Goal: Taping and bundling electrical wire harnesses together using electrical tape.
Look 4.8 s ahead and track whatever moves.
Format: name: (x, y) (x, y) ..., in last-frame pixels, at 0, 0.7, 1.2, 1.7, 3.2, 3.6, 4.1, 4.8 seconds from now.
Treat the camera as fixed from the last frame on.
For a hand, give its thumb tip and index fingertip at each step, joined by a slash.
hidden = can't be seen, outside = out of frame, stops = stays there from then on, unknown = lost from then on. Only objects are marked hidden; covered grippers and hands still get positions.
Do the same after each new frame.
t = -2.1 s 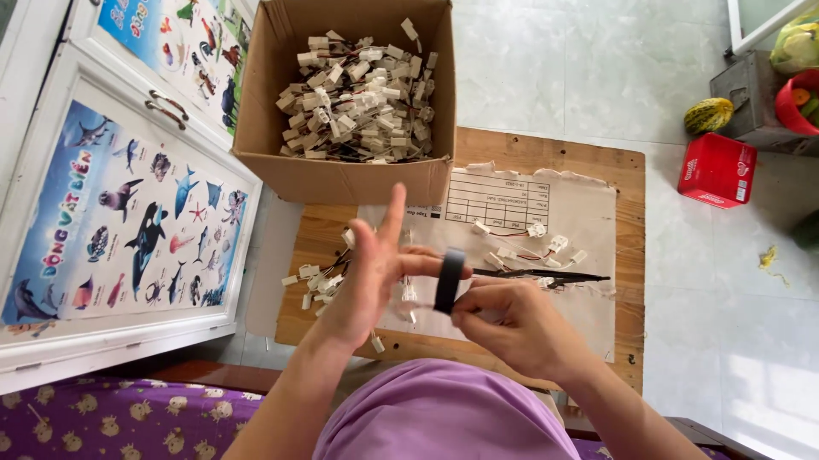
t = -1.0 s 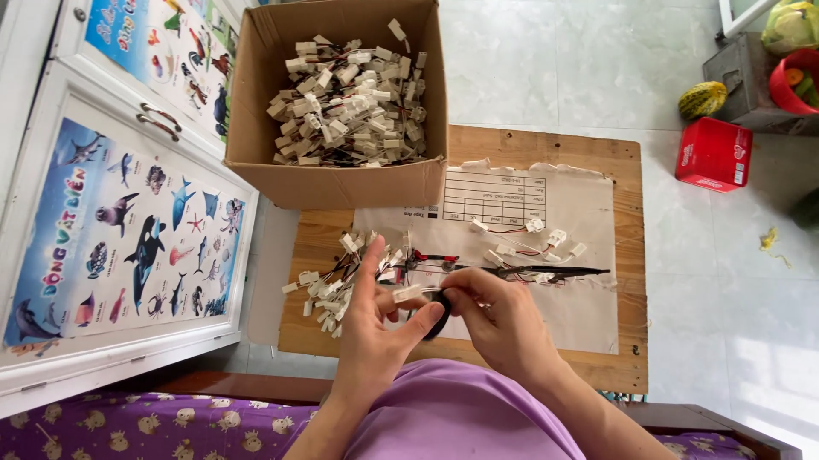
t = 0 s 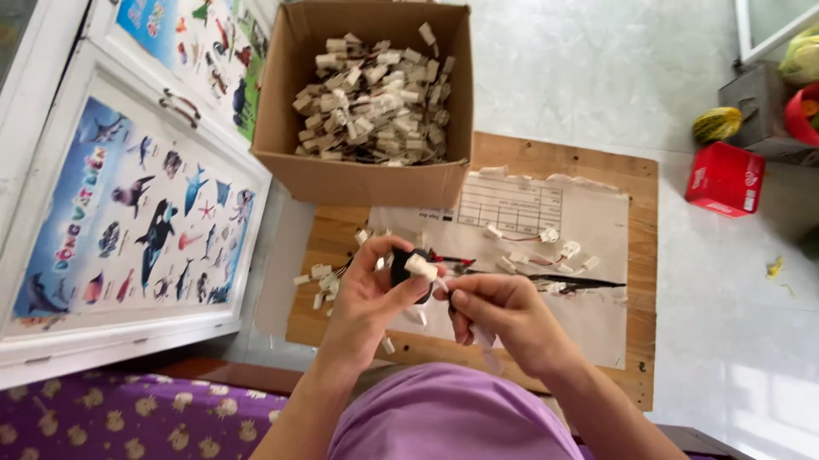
black electrical tape roll: (406, 271) (359, 247) (386, 236) (385, 234) (441, 283) (441, 275) (447, 296) (449, 257)
wire harness with white connectors: (522, 238) (522, 238) (516, 196) (436, 245) (450, 260) (414, 286) (455, 267) (443, 283)
left hand: (419, 277)/(410, 249) (384, 256)/(361, 235) (414, 235)/(394, 220) (411, 237)/(395, 220) (446, 261)/(402, 212) (373, 239)/(373, 210) (399, 290)/(376, 212) (371, 247)/(396, 200)
right hand: (459, 298)/(441, 298) (517, 211)/(514, 203) (513, 208)/(516, 210) (436, 256)/(431, 247) (460, 282)/(452, 278) (462, 288)/(451, 274) (497, 268)/(483, 269) (467, 293)/(469, 291)

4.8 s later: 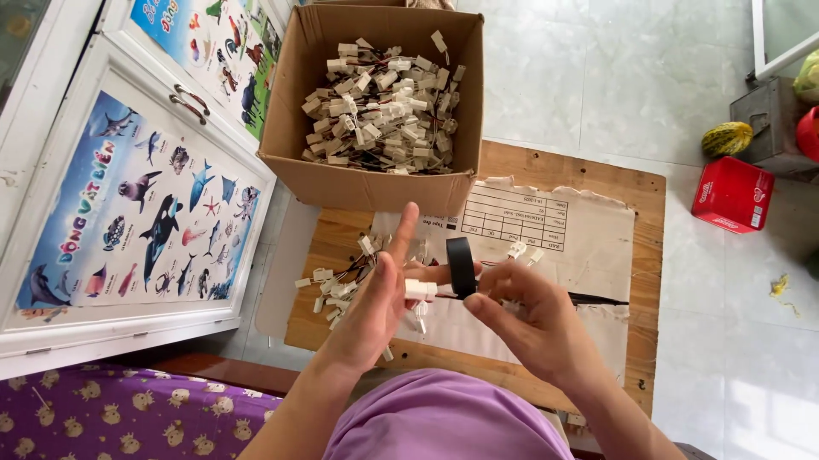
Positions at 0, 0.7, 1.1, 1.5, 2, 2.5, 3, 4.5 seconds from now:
black electrical tape roll: (461, 268) (470, 303) (458, 310) (444, 305) (449, 340) (440, 341) (422, 271) (410, 242)
wire harness with white connectors: (454, 295) (460, 274) (457, 284) (460, 276) (463, 285) (435, 329) (470, 314) hidden
wire harness with white connectors: (518, 256) (518, 256) (518, 256) (518, 256) (518, 256) (518, 256) (518, 256) (456, 254)
left hand: (383, 256)/(409, 207) (467, 316)/(466, 256) (461, 301)/(448, 248) (463, 303)/(459, 288) (449, 300)/(464, 303) (445, 295)/(453, 303) (453, 287)/(440, 257) (437, 248)/(422, 230)
right hand: (476, 304)/(477, 302) (489, 274)/(481, 260) (474, 295)/(462, 279) (470, 296)/(459, 273) (472, 299)/(470, 289) (463, 310)/(461, 300) (468, 314)/(454, 300) (471, 262)/(465, 256)

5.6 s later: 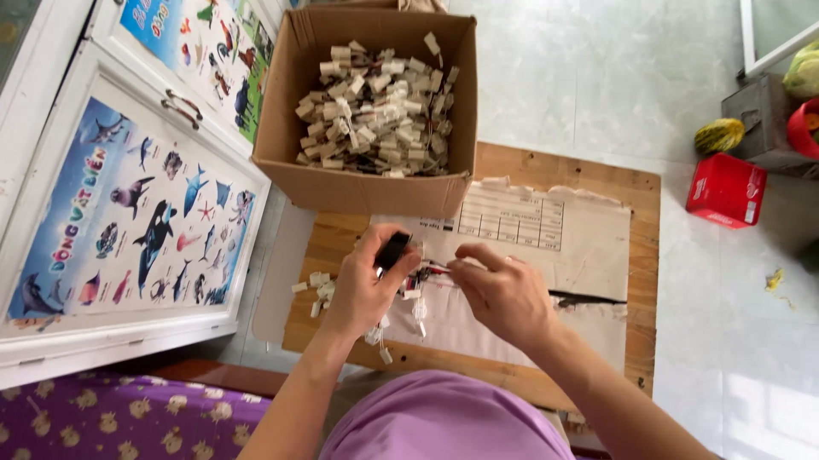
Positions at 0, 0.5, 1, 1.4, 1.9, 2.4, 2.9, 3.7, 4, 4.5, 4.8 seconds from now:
black electrical tape roll: (392, 250) (396, 255) (444, 295) (446, 291) (450, 291) (458, 270) (473, 298) (464, 267) (461, 268) (473, 291) (454, 279)
wire harness with white connectors: (442, 266) (446, 273) (453, 277) (458, 276) (463, 277) (462, 308) (479, 306) (463, 305) (461, 309) (494, 270) (473, 287)
left hand: (418, 257)/(406, 239) (417, 263)/(409, 243) (443, 297)/(392, 233) (450, 286)/(405, 222) (457, 273)/(408, 228) (370, 210)/(403, 178) (395, 278)/(400, 222) (458, 287)/(437, 192) (455, 273)/(446, 204) (482, 353)/(449, 257) (452, 302)/(426, 263)
right hand: (458, 275)/(454, 269) (455, 284)/(461, 279) (468, 287)/(468, 285) (469, 287)/(469, 288) (466, 288)/(459, 281) (471, 314)/(468, 313) (499, 304)/(486, 308) (471, 305)/(457, 307) (468, 305)/(457, 313) (504, 278)/(489, 274) (485, 298)/(471, 283)

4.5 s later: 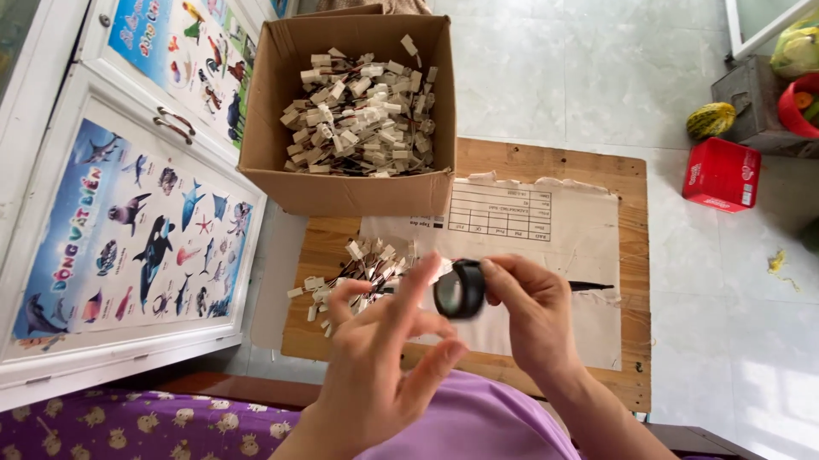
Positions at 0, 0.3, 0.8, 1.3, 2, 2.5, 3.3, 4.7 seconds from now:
black electrical tape roll: (459, 289) (435, 277) (433, 315) (403, 356) (398, 270) (366, 251) (382, 246) (439, 292)
wire harness with white connectors: (471, 264) (444, 278) (448, 289) (412, 333) (443, 315) hidden hidden hidden
wire harness with white connectors: (524, 281) (524, 281) (524, 281) (524, 281) (524, 281) (524, 281) (414, 263) (449, 275)
left hand: (461, 346)/(424, 255) (434, 299)/(407, 262) (440, 315)/(436, 255) (408, 317)/(420, 326) (421, 282)/(407, 253) (379, 269)/(367, 236) (410, 249)/(389, 231) (440, 279)/(399, 220)
right hand: (489, 273)/(475, 271) (469, 294)/(456, 280) (450, 298)/(443, 283) (430, 335)/(417, 312) (435, 298)/(420, 298) (499, 242)/(506, 238) (424, 264)/(411, 238) (459, 284)/(455, 278)

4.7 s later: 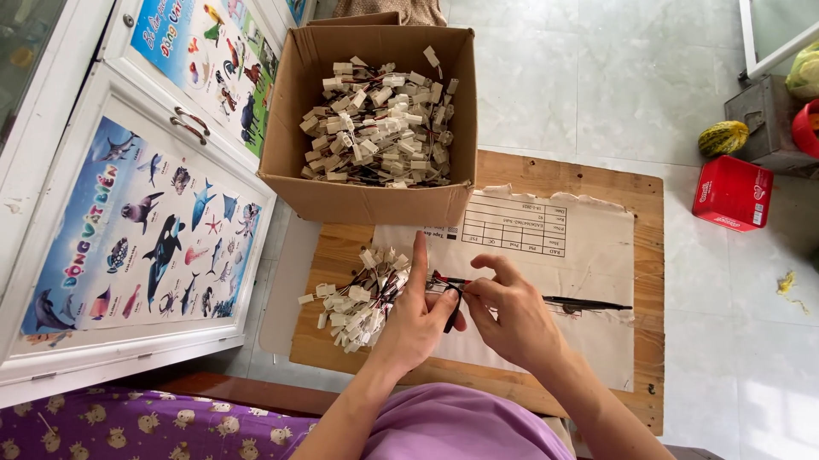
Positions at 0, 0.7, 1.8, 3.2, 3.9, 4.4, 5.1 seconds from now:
black electrical tape roll: (449, 307) (454, 288) (456, 301) (396, 275) (372, 305) (387, 172) (381, 277)
wire harness with white connectors: (461, 290) (454, 305) (461, 300) (442, 312) hidden hidden hidden
small bunch of taped wire harnesses: (358, 300) (358, 300) (358, 300) (358, 300) (374, 318) (377, 148) hidden
left hand: (451, 294)/(412, 233) (375, 239)/(397, 216) (467, 333)/(471, 310) (412, 284)/(398, 270) (383, 305)/(364, 289) (343, 130)/(358, 156) (368, 293)/(356, 280)
right hand: (470, 299)/(465, 293) (477, 317)/(468, 307) (479, 307)/(473, 308) (444, 305)/(427, 308) (381, 299)/(378, 302) (338, 116)/(353, 114) (381, 200)/(349, 134)

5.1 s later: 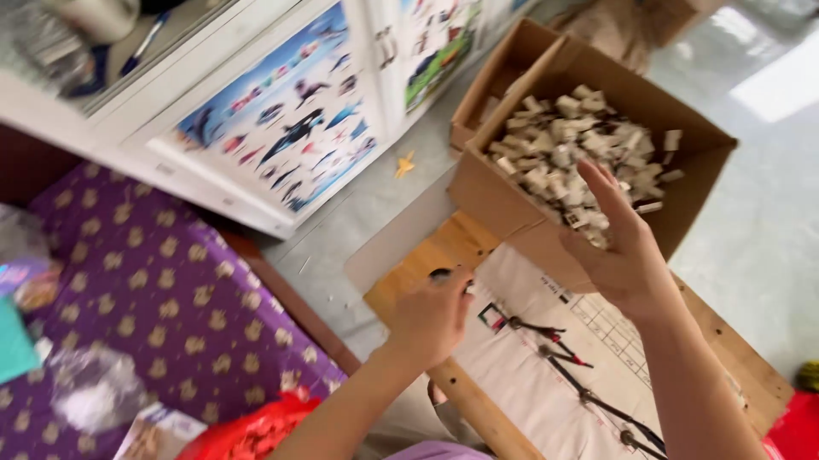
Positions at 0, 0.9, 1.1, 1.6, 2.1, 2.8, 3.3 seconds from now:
black electrical tape roll: (442, 279) (480, 232) (480, 232) (480, 232) (480, 232) hidden hidden
red plastic bag: (256, 432) (200, 458) outside outside outside outside outside
large bunch of untaped wire harnesses: hidden (203, 432) (203, 432) (189, 410) (181, 428) outside outside
left hand: (470, 296)/(466, 278) (233, 442)/(223, 452) (224, 450)/(201, 440) (214, 414)/(211, 420) (226, 453)/(221, 454) outside outside
right hand: (561, 234)/(580, 161) (494, 404)/(489, 391) (367, 424)/(351, 410) (272, 456)/outside (237, 383)/(238, 364) (248, 443)/(245, 430) outside

